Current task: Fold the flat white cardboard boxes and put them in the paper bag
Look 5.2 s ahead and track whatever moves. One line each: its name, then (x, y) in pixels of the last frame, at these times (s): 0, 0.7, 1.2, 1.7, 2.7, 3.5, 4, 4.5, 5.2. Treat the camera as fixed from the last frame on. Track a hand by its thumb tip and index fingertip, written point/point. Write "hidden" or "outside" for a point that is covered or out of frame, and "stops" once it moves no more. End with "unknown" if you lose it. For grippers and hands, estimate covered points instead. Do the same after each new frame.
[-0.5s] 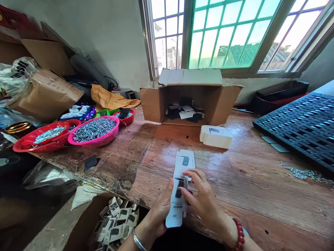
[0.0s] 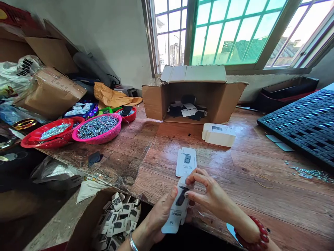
small white printed cardboard box: (177, 206) (185, 213) (179, 191) (182, 189) (181, 210) (182, 216) (179, 215) stops
left hand: (178, 187)/(193, 199) (184, 187)/(195, 202) (177, 178)/(179, 180) (181, 184)/(170, 167) (182, 191)/(173, 183) (187, 201)/(176, 186) (186, 196)/(180, 185) (183, 194)/(177, 188) (180, 191)/(175, 186)
right hand: (191, 191)/(190, 191) (183, 186)/(192, 201) (182, 186)/(182, 197) (187, 181)/(189, 168) (184, 181)/(182, 177) (185, 189)/(182, 192) (187, 191)/(184, 191) (184, 193)/(178, 187) (184, 199)/(181, 191)

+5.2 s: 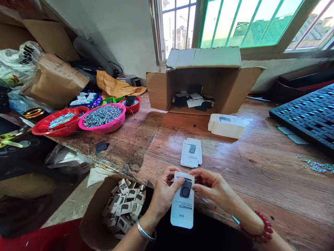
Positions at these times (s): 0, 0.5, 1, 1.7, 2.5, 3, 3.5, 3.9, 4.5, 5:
small white printed cardboard box: (183, 199) (180, 207) (113, 209) hidden hidden hidden hidden hidden hidden hidden
small white printed cardboard box: (192, 153) (192, 153) (190, 153) (176, 182) (183, 184) (184, 181) (185, 198) (185, 200) (186, 205) (185, 205)
left hand: (186, 178)/(180, 174) (182, 181)/(180, 184) (123, 191)/(121, 189) (170, 162)/(188, 171) (181, 173)/(184, 174) (181, 174)/(171, 159) (183, 178)/(180, 173) (187, 184)/(179, 178) (189, 189)/(177, 174) (188, 186)/(176, 172)
right hand: (190, 186)/(186, 179) (185, 180)/(184, 187) (193, 166)/(190, 155) (183, 184)/(180, 174) (188, 175)/(188, 184) (190, 173)/(193, 164) (190, 172)/(193, 182) (188, 172)/(185, 167) (189, 173)/(187, 173) (185, 183)/(184, 179)

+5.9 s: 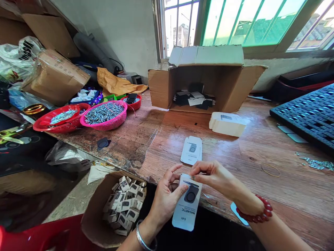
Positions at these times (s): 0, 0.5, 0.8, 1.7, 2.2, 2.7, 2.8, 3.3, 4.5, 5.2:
small white printed cardboard box: (187, 202) (183, 194) (178, 199) hidden hidden hidden hidden hidden hidden hidden
small white printed cardboard box: (192, 151) (192, 151) (192, 151) (171, 173) (182, 193) (183, 181) (184, 180) (188, 182) (186, 196) (186, 200)
left hand: (190, 184)/(182, 165) (185, 175)/(180, 172) (179, 177)/(171, 179) (165, 157)/(184, 166) (180, 175)/(196, 186) (182, 169)/(187, 171) (184, 171)/(182, 167) (186, 176)/(178, 159) (189, 182)/(177, 166) (191, 187)/(185, 171)
right hand: (191, 177)/(189, 179) (187, 178)/(186, 175) (181, 179)/(178, 182) (187, 187)/(178, 182) (186, 175)/(190, 177) (185, 176)/(186, 180) (188, 175)/(192, 187) (193, 170)/(193, 163) (187, 175)/(186, 175) (191, 177)/(186, 178)

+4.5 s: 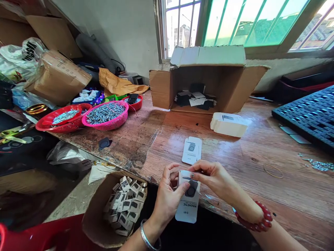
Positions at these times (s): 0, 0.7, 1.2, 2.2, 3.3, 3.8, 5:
small white printed cardboard box: (188, 197) (188, 200) (186, 202) (117, 207) hidden hidden hidden
small white printed cardboard box: (192, 150) (192, 150) (192, 150) (191, 150) (185, 195) (184, 180) (189, 197)
left hand: (190, 183)/(179, 166) (193, 187)/(187, 172) (188, 185)/(183, 175) (129, 188)/(129, 184) (183, 173)/(197, 185) (183, 169)/(187, 170) (189, 179)/(183, 174)
right hand: (189, 176)/(188, 175) (193, 178)/(187, 178) (191, 188)/(183, 176) (191, 162)/(189, 155) (188, 178)/(193, 181) (188, 176)/(188, 174) (192, 169)/(196, 183)

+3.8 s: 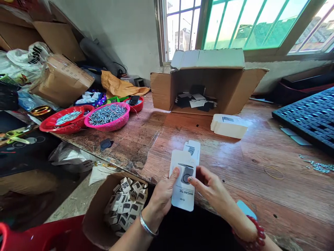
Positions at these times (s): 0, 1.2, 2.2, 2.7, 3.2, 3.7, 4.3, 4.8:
small white printed cardboard box: (183, 180) (189, 197) (188, 200) (189, 201) (191, 204) (191, 207) (186, 199) (187, 203)
left hand: (183, 170)/(187, 171) (189, 179)/(183, 175) (190, 185)/(182, 175) (191, 188)/(181, 171) (193, 196)/(186, 174) (195, 197)/(185, 174) (188, 180)/(183, 172) (189, 183)/(182, 181)
right hand: (188, 176)/(188, 175) (192, 170)/(196, 183) (189, 177)/(187, 179) (193, 178)/(190, 184) (194, 179)/(192, 185) (196, 180)/(193, 187) (193, 182)/(191, 171) (193, 184)/(190, 183)

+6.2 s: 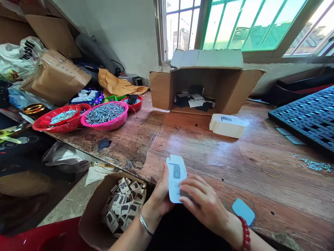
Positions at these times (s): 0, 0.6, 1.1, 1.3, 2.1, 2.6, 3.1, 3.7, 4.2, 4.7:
small white printed cardboard box: (177, 178) (189, 201) (183, 183) (183, 179) (188, 189) (185, 195) (186, 200) (189, 202) (183, 197) (184, 202)
left hand: (166, 161)/(188, 172) (189, 192)/(199, 194) (182, 173)/(184, 176) (185, 175)/(172, 164) (185, 179)/(179, 169) (185, 178)/(180, 175) (186, 179)/(175, 168) (191, 187)/(180, 172) (184, 179)/(180, 172) (185, 182)/(178, 182)
right hand: (183, 193)/(178, 187) (189, 188)/(200, 193) (186, 181)/(185, 186) (187, 177)/(187, 185) (188, 173)/(191, 168) (188, 168)/(187, 168) (188, 178)/(187, 180) (191, 177)/(189, 181) (188, 180)/(184, 172) (189, 181)/(187, 184)

